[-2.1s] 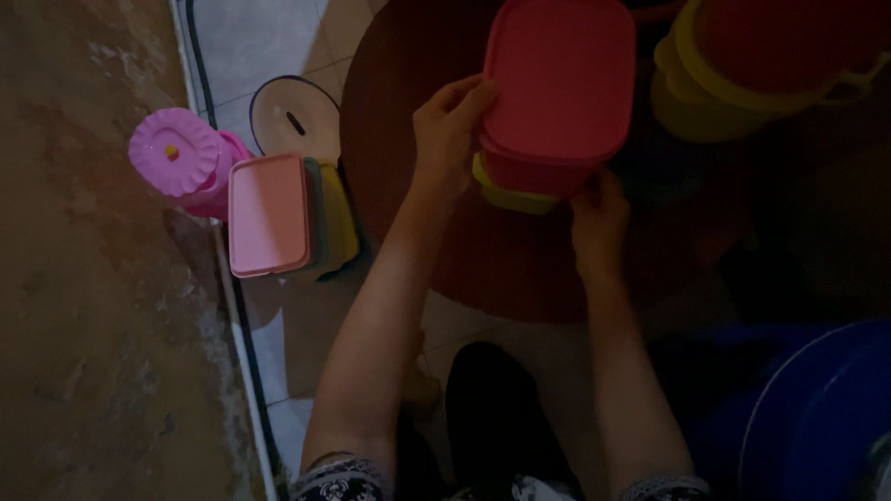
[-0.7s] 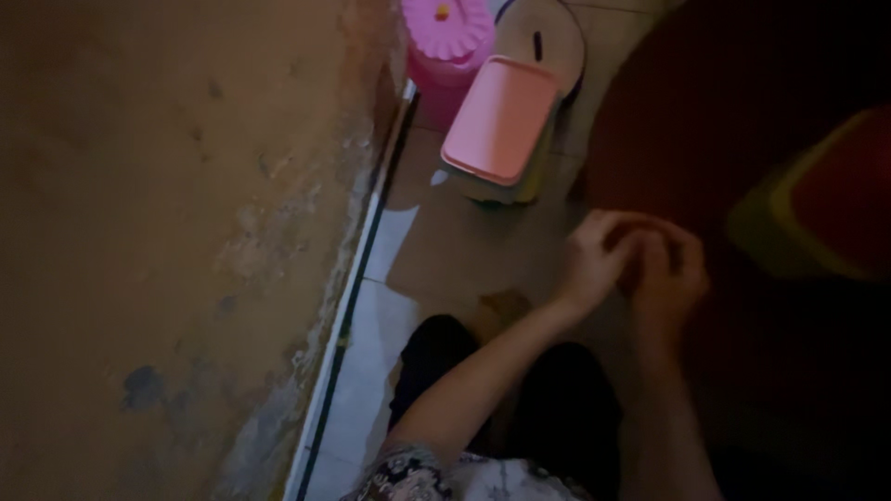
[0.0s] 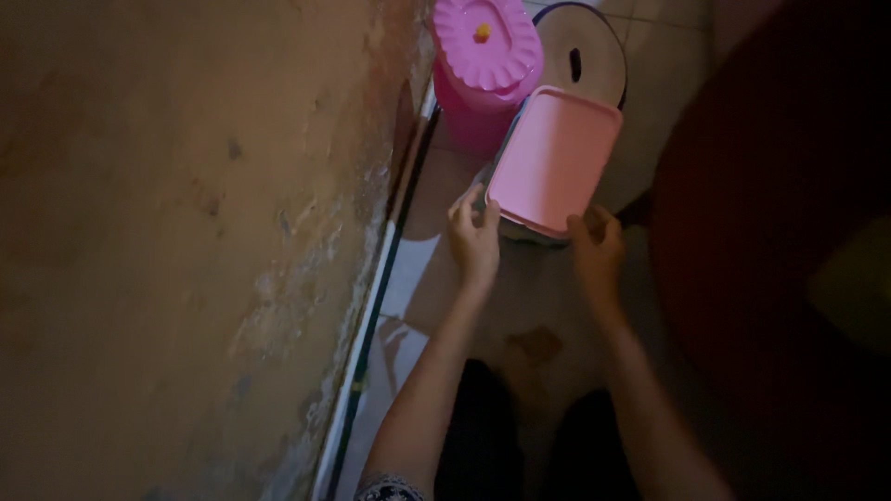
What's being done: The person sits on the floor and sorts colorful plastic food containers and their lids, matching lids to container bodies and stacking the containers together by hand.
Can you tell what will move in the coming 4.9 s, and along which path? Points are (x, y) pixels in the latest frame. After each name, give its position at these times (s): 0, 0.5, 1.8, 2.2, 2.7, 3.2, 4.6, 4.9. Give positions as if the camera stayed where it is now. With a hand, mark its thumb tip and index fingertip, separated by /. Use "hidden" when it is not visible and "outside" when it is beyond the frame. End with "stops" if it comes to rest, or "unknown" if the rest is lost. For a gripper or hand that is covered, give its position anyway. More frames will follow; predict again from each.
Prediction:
shallow box with pale pink lid: (554, 161) (564, 165) (494, 258) (491, 254) (487, 255) hidden hidden hidden
clear container with light blue lid: (498, 156) (510, 161) (435, 259) (443, 268) (432, 268) (418, 245) (457, 252) (515, 230)
flat lunch box with yellow lid: (546, 183) (546, 183) (546, 183) (546, 183) (542, 170) (497, 234) hidden (455, 250)
left hand: (493, 203)/(479, 189) (492, 196)/(484, 193) (400, 305)/(399, 302) (414, 311)/(415, 311) (407, 309)/(405, 309) (397, 310)/(395, 304) (430, 278)/(420, 275) (484, 281)/(471, 264)
right hand: (573, 219)/(589, 207) (596, 225)/(596, 217) (514, 275)/(516, 266) (521, 273)/(528, 266) (550, 220)/(562, 221) (526, 279)/(534, 265) (502, 262)/(504, 255) (592, 273)/(596, 254)

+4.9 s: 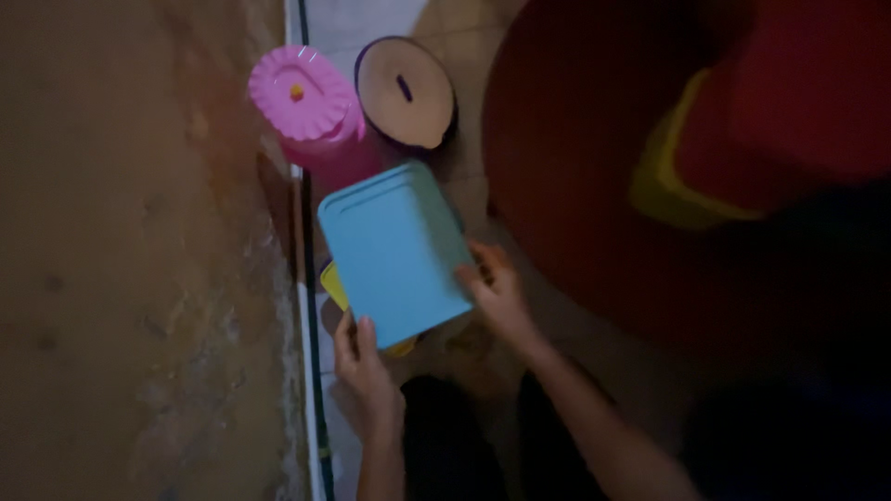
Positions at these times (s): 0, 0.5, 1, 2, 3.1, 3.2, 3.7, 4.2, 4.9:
tall red-pink lidded container: (794, 111) (794, 111) (794, 111) (794, 111) (794, 111) (794, 111) (788, 130) (774, 122) (621, 178)
square yellow container: (668, 174) (668, 174) (668, 174) (668, 174) (668, 174) (668, 174) (676, 218) (673, 219) (724, 153)
clear container with light blue lid: (398, 255) outside outside (789, 243) (769, 379) stops
left hand: (364, 320)/(354, 307) (614, 188)/(589, 141) (799, 80)/(762, 34) (524, 229)/(504, 202) (578, 233)/(558, 202) (588, 228)/(570, 197) (737, 134)/(707, 123) (736, 125)/(705, 124) (594, 247)/(552, 220)
right hand: (461, 268)/(464, 248) (889, 245)/outside outside (710, 263)/(721, 207) (765, 231)/(776, 220) (764, 230)/(778, 220) (758, 231)/(772, 218) (763, 237)/(772, 229) (781, 225)/(798, 209)

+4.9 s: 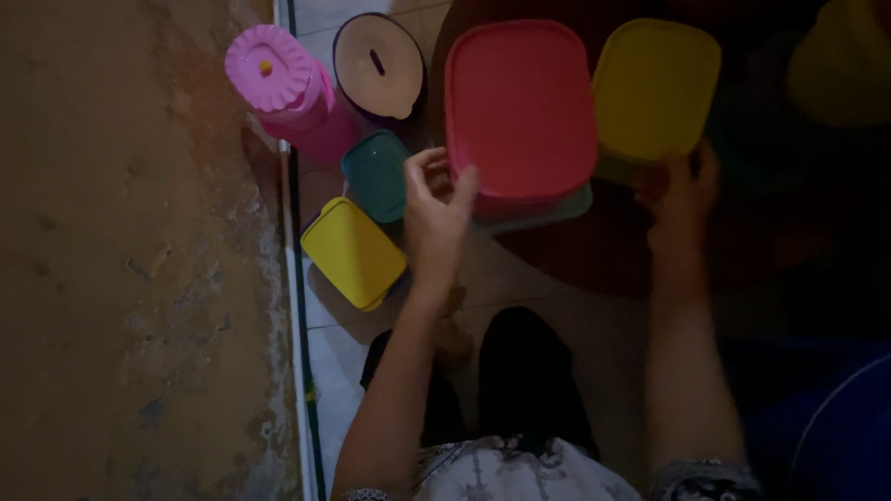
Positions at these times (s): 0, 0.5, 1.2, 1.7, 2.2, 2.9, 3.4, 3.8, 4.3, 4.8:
tall red-pink lidded container: (521, 117) (531, 124) (506, 105) (447, 69) (374, 50) (422, 43) (511, 68) (521, 81) (515, 74) (608, 22)
square yellow container: (654, 97) (657, 104) (664, 83) (641, 74) (559, 86) (525, 136) (505, 181) (509, 196) (510, 191) (573, 150)
clear container with light blue lid: (543, 213) (543, 213) (543, 213) (543, 213) (543, 213) (543, 213) (543, 213) (543, 213) (543, 213) (576, 181)
left hand: (474, 168)/(445, 152) (495, 180)/(455, 138) (436, 152)/(434, 155) (362, 102)/(363, 100) (298, 114)/(298, 111) (318, 54)/(325, 53) (407, 57)/(414, 66) (419, 132)/(442, 125) (429, 162)/(434, 157) (510, 136)/(511, 125)
right hand: (672, 148)/(695, 136) (666, 157)/(683, 147) (683, 149)/(707, 130) (694, 121)/(711, 99) (611, 138)/(620, 121) (548, 165)/(571, 147) (574, 177)/(578, 154) (612, 133)/(606, 105) (594, 177)/(606, 154) (615, 182)/(622, 165)

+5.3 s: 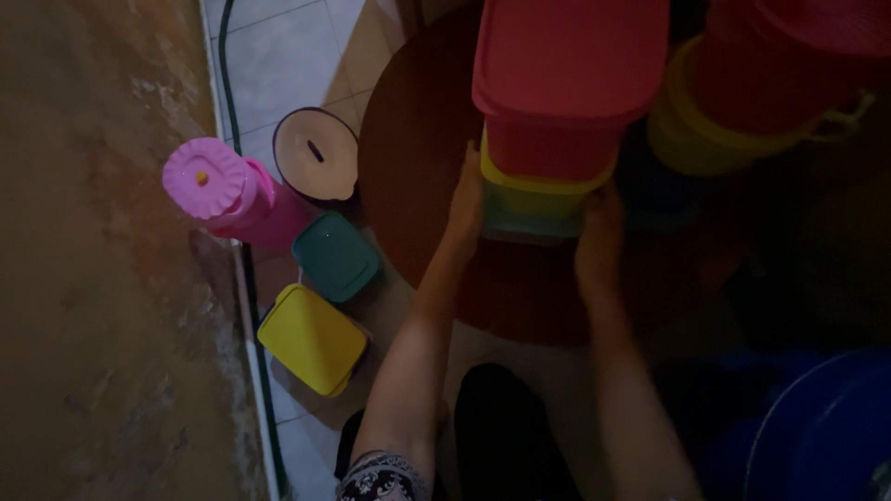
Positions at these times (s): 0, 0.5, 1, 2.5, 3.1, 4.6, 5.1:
tall red-pink lidded container: (568, 72) (571, 73) (587, 76) (554, 128) stops
square yellow container: (543, 184) (544, 184) (555, 188) (529, 227) stops
clear container with light blue lid: (532, 223) (532, 223) (540, 225) (527, 255) stops
teal lidded container: (337, 256) (337, 256) (337, 256) (337, 256) (318, 250) (312, 190) outside
left hand: (476, 156)/(470, 144) (477, 156)/(485, 149) (486, 163)/(509, 152) (410, 265)/(408, 257) (349, 281)/(346, 277) (307, 251)/(271, 205) (401, 83)/(369, 5)
right hand: (595, 197)/(601, 169) (599, 185)/(600, 169) (607, 194)/(606, 170) (427, 249)/(426, 245) (374, 264)/(394, 247) (446, 215)/(457, 174) (644, 74)/(668, 12)

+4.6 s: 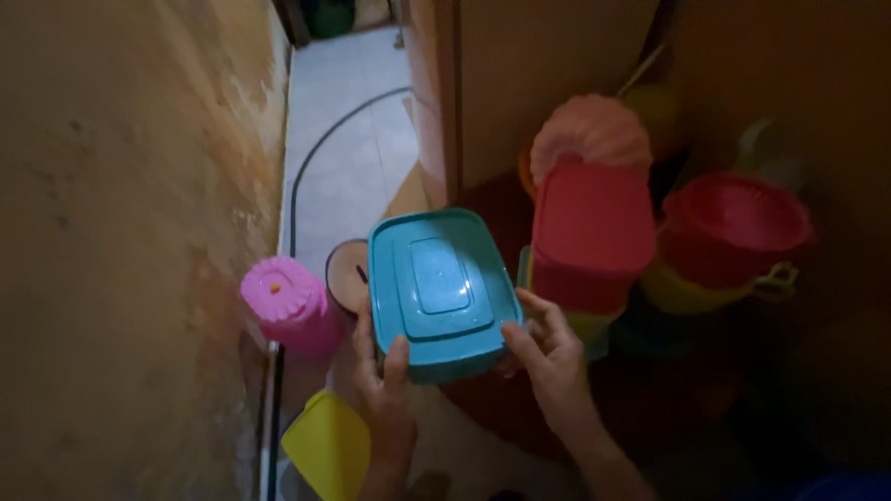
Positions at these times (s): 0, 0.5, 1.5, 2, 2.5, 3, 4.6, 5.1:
tall red-pink lidded container: (592, 234) (592, 234) (592, 234) (592, 234) (599, 220) (627, 207) (617, 216) (619, 209)
teal lidded container: (441, 289) (580, 192) (514, 219) (461, 288) (474, 303) (514, 270) (577, 279) (603, 282)
left hand: (397, 337)/(368, 297) (508, 228)/(483, 178) (435, 254)/(429, 215) (403, 330)/(391, 297) (414, 336)/(402, 299) (462, 283)/(448, 251) (518, 237)/(546, 223) (565, 245)/(561, 218)
right hand: (508, 320)/(514, 290) (667, 239)/(677, 203) (600, 278)/(600, 239) (560, 319)/(581, 286) (609, 274)/(631, 241) (658, 253)/(687, 230) (657, 244)/(671, 226) unknown

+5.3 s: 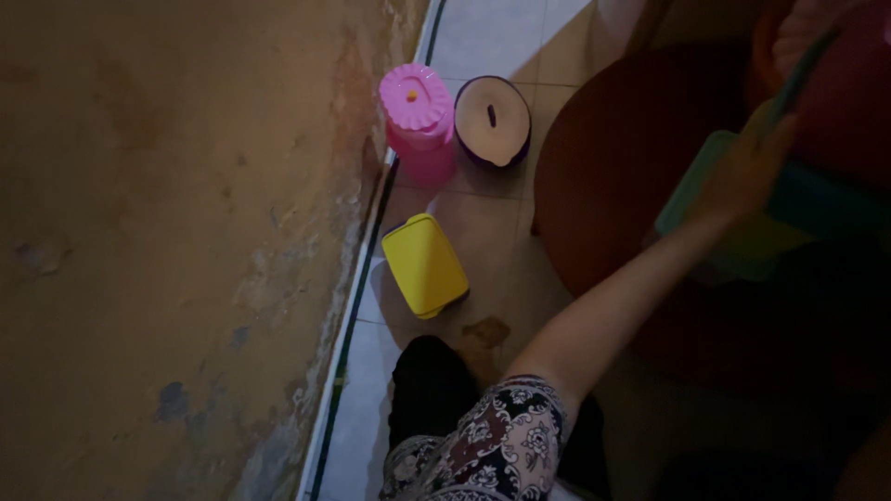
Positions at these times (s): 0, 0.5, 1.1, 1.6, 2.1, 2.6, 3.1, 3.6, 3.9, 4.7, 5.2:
tall red-pink lidded container: outside outside outside outside (867, 97) (860, 120) (846, 119) (846, 119) (846, 119) (844, 124) (819, 116)
square yellow container: (763, 244) (763, 244) (763, 244) (763, 244) (763, 244) (763, 244) (763, 244) (763, 244) (763, 244) (835, 188) (819, 195)
teal lidded container: (814, 195) (761, 196) (768, 188) (749, 157) (616, 150) (622, 178) (628, 195) (573, 205) (595, 215) (604, 198) (604, 198)
left hand: (784, 121)/(774, 103) (715, 132)/(717, 135) (733, 120)/(734, 115) (689, 110)/(698, 118) (543, 157)/(558, 152) (557, 181)/(563, 165) (564, 209)/(567, 196) (527, 232)/(531, 225) (557, 243)/(541, 230) (788, 85)/(777, 68) (722, 68)/(730, 61)

